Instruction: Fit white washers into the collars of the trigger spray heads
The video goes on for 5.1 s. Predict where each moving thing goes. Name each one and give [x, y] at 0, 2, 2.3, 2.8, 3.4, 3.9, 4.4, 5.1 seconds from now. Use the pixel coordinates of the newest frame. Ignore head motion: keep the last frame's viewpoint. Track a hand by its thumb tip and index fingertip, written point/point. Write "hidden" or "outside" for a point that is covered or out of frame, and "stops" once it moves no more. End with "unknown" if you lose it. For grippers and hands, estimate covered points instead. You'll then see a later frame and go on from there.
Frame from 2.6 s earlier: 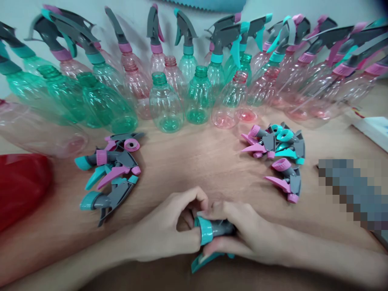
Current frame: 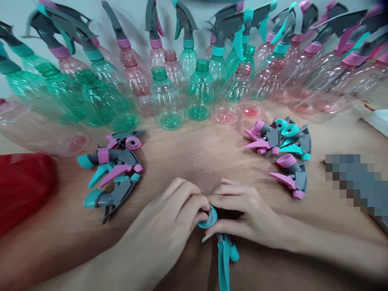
right hand: [206, 241]/[199, 218] [208, 231]/[201, 201] [208, 236]/[202, 204] [208, 235]/[202, 205] [208, 235]/[201, 208] [208, 237]/[200, 208] [209, 239]/[202, 212] [208, 229]/[202, 205]

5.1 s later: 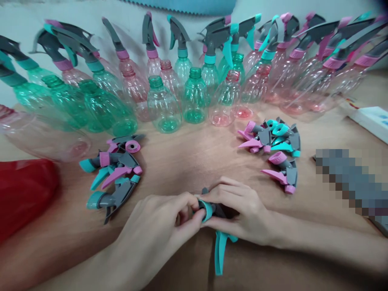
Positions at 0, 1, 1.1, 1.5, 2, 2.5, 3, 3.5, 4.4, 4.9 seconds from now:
teal and grey trigger spray head: [216, 220] [283, 137] [286, 131] [275, 133] stops
pink and grey trigger spray head: [119, 163] [119, 163] [119, 163] [119, 163] [119, 163] [145, 177] [224, 207] [222, 214] [220, 224] [220, 216]
white washer: hidden [278, 131] [282, 123] [270, 128] stops
white washer: hidden hidden hidden hidden hidden [132, 165] [215, 187] [210, 200] hidden hidden
left hand: [198, 213]/[191, 223] [205, 219]/[205, 224] [205, 222]/[208, 224] [173, 216]/[179, 211] [112, 196]/[111, 184] [115, 225]/[123, 217] [215, 245]/[212, 248] [200, 204]/[201, 204] [203, 223]/[198, 205] [195, 212]/[202, 199]
right hand: [204, 223]/[198, 201] [279, 138]/[272, 128] [280, 131]/[276, 124] [269, 137]/[267, 120] [176, 197]/[172, 184] [156, 197]/[157, 165] [213, 204]/[210, 185] [207, 216]/[208, 201] [203, 236]/[199, 215] [204, 217]/[203, 205]

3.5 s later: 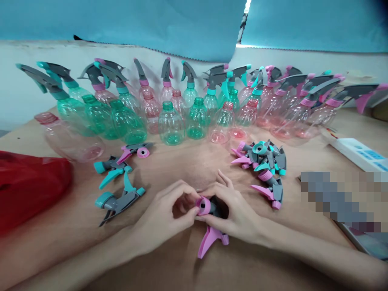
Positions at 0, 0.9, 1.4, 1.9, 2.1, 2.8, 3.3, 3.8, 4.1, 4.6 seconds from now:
pink and grey trigger spray head: [213, 219] [211, 228] [211, 222] [210, 218] [210, 216] [213, 212] [211, 217] [210, 220] [209, 222] [207, 224]
white washer: [203, 206] hidden hidden hidden hidden [189, 191] [190, 186] [204, 202] [207, 204] [205, 207]
left hand: [194, 206]/[195, 207] [196, 225]/[192, 208] [190, 215]/[196, 204] [191, 209]/[190, 218] [189, 208]/[188, 219] [181, 191]/[171, 197] [187, 195]/[193, 192] [196, 219]/[213, 213] [202, 209]/[206, 208] [206, 210]/[200, 195]
right hand: [199, 219]/[202, 205] [194, 237]/[192, 218] [197, 219]/[196, 209] [199, 214]/[198, 201] [198, 215]/[199, 202] [202, 207]/[209, 191] [200, 214]/[207, 194] [203, 213]/[205, 196] [200, 219]/[205, 198] [198, 222]/[204, 202]

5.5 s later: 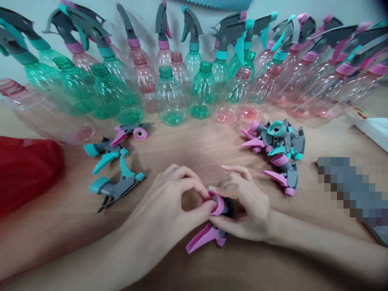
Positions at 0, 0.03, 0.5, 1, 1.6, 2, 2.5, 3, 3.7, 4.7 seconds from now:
pink and grey trigger spray head: [218, 217] [218, 218] [216, 223] [266, 147] [259, 158] [254, 165] stops
teal and grey trigger spray head: [118, 187] [118, 187] [118, 187] [115, 190] [152, 194] [205, 190] [212, 196] [209, 199] [210, 197] [215, 195]
white washer: [214, 203] [214, 204] [235, 175] [256, 146] hidden hidden hidden hidden hidden hidden
left hand: [211, 202]/[206, 205] [211, 202]/[205, 207] [220, 209]/[224, 221] [112, 189]/[111, 170] [132, 213]/[142, 196] [207, 202]/[195, 191] [205, 196]/[200, 193] [199, 199]/[194, 198] [209, 194]/[202, 196] [197, 192]/[215, 183]
right hand: [208, 211]/[214, 199] [208, 212]/[214, 199] [210, 218]/[213, 204] [258, 152]/[266, 139] [206, 209]/[208, 184] [198, 205]/[198, 184] [202, 210]/[208, 189] [201, 215]/[204, 195] [201, 211]/[204, 192] [215, 203]/[214, 188]

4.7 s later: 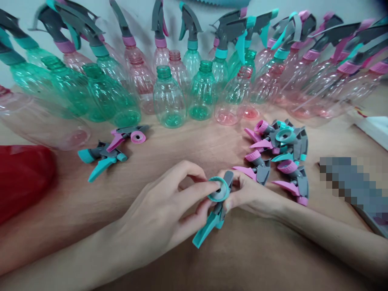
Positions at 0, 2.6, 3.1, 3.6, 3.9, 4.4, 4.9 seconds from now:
teal and grey trigger spray head: [219, 202] [219, 199] [214, 206] [215, 210] [212, 216] [209, 222] [205, 231]
white washer: [218, 190] [216, 189] [215, 194] [216, 201] [212, 206] [209, 211] [205, 220]
left hand: [201, 201]/[220, 191] [200, 205]/[212, 199] [207, 194]/[220, 184] [208, 202]/[215, 200] [209, 206]/[211, 206] [205, 211]/[208, 216] [203, 221]/[205, 226]
right hand: [222, 213]/[219, 195] [218, 218]/[214, 192] [219, 222]/[212, 194] [221, 230]/[215, 198] [217, 235]/[217, 204] [211, 243]/[214, 213] [207, 253]/[210, 223]

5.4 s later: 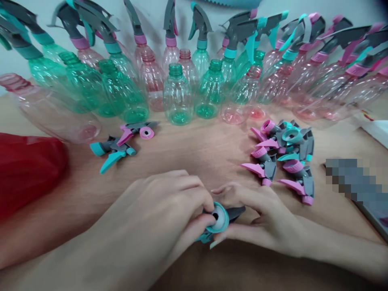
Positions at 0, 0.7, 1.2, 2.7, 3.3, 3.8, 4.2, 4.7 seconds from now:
teal and grey trigger spray head: [219, 221] [232, 209] [232, 213] [229, 200] [230, 195] [232, 198] [276, 140] [271, 165]
white washer: [217, 217] [226, 207] [228, 217] [228, 199] [230, 196] [231, 197] [267, 138] [266, 167]
left hand: [213, 220]/[216, 225] [217, 210]/[216, 210] [217, 216]/[214, 218] [219, 222]/[223, 212] [200, 213]/[222, 209] [215, 215]/[231, 201] [176, 197]/[191, 187] [92, 154]/[99, 138]
right hand: [218, 249]/[212, 220] [234, 211]/[224, 195] [235, 222]/[222, 215] [228, 204]/[232, 197] [226, 204]/[233, 196] [225, 203]/[229, 198] [271, 150]/[263, 134] [265, 187]/[259, 153]

